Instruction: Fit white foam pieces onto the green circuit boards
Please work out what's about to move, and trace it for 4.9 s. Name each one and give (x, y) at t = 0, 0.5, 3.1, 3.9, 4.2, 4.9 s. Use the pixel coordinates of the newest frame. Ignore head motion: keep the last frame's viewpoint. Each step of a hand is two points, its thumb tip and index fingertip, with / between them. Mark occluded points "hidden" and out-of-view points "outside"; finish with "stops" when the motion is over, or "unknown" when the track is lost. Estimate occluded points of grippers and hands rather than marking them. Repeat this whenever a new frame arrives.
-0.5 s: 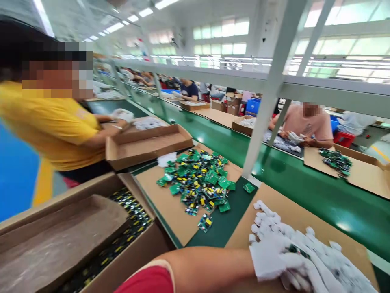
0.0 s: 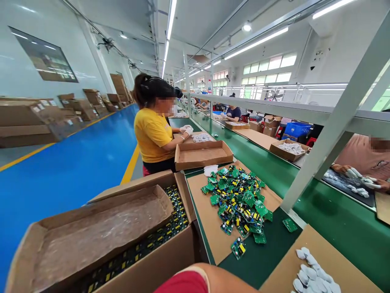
green circuit board: (290, 225) (290, 225) (329, 245) outside outside outside
left hand: outside/(320, 267) outside (329, 234)/(328, 237) outside outside outside

